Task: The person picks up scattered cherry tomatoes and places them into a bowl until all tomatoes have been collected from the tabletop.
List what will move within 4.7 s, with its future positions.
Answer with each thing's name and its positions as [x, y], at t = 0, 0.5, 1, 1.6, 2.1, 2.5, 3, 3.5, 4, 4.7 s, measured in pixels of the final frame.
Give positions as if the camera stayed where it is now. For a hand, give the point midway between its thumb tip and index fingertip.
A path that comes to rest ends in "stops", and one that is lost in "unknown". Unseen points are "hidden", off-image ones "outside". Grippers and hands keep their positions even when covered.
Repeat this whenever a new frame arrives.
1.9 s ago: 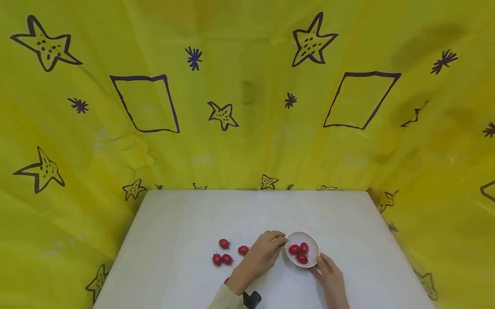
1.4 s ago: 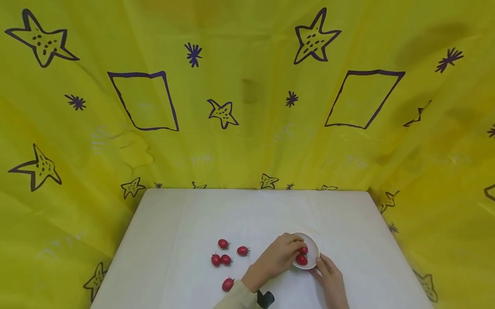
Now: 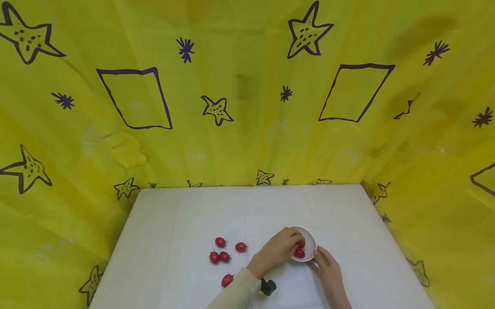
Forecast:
left hand: [304, 245] [305, 245] [306, 248] [305, 250] [303, 249] [292, 249] [272, 256] [260, 258] [256, 255] [252, 254]

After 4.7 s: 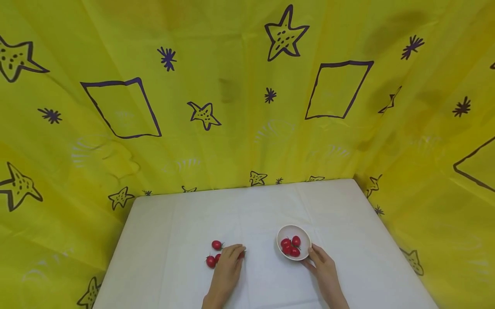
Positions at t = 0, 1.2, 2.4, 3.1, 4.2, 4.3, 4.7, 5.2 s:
red cherry tomato: [241, 254] [245, 256] [274, 243] [290, 244] hidden hidden [294, 242] [290, 241]
left hand: [247, 255] [251, 256] [281, 245] [293, 245] [300, 245] [299, 244] [298, 244] [294, 243]

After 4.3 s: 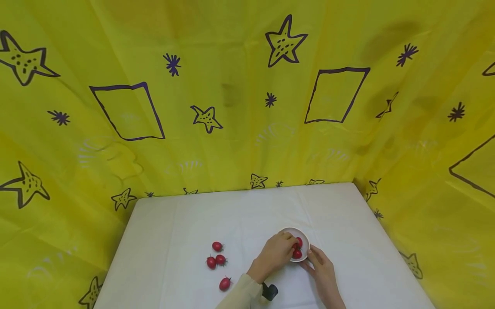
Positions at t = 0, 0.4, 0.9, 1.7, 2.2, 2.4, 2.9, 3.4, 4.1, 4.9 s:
red cherry tomato: [211, 263] [211, 263] [211, 263] [211, 263] [211, 263] [211, 263] [211, 263] [205, 264] stops
left hand: [299, 246] [297, 245] [293, 245] [277, 250] [263, 255] [258, 259] [247, 263] [238, 263] [228, 267] [232, 264]

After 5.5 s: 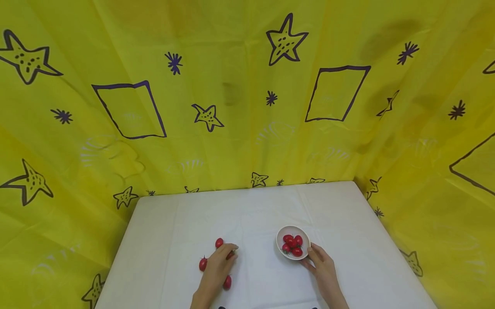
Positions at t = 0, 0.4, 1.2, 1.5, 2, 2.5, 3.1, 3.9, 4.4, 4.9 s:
red cherry tomato: [230, 254] [242, 247] [265, 235] [271, 233] [284, 234] [289, 239] [288, 241] [286, 242] stops
left hand: [241, 254] [254, 247] [277, 237] [284, 234] [297, 236] [300, 243] [298, 245] [294, 245] [283, 243] [264, 239]

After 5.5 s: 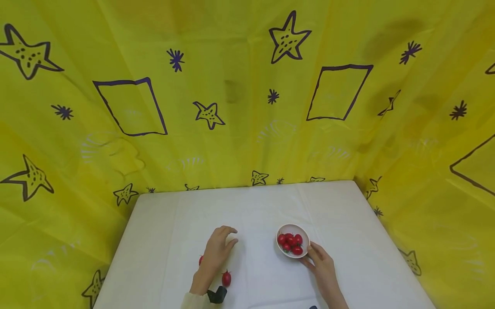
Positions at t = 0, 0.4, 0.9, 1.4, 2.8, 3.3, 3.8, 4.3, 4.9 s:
red cherry tomato: [219, 241] [220, 241] [220, 241] [221, 243] [229, 242] [242, 237] [260, 237] [276, 238] [289, 244]
left hand: [240, 238] [230, 242] [226, 244] [226, 245] [234, 244] [248, 239] [265, 239] [281, 239] [294, 245]

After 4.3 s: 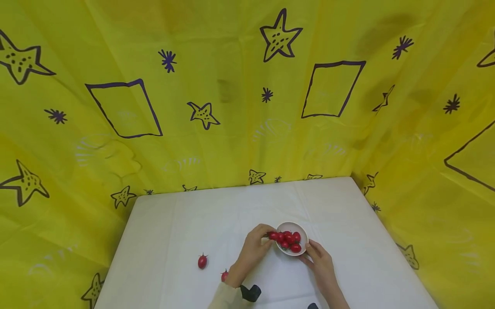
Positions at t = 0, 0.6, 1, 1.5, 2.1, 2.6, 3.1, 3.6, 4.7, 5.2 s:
red cherry tomato: [274, 236] [286, 242] stops
left hand: [279, 238] [291, 243] [292, 245] [293, 245] [290, 244] [279, 249] [264, 260] [246, 262] [231, 274] [228, 276]

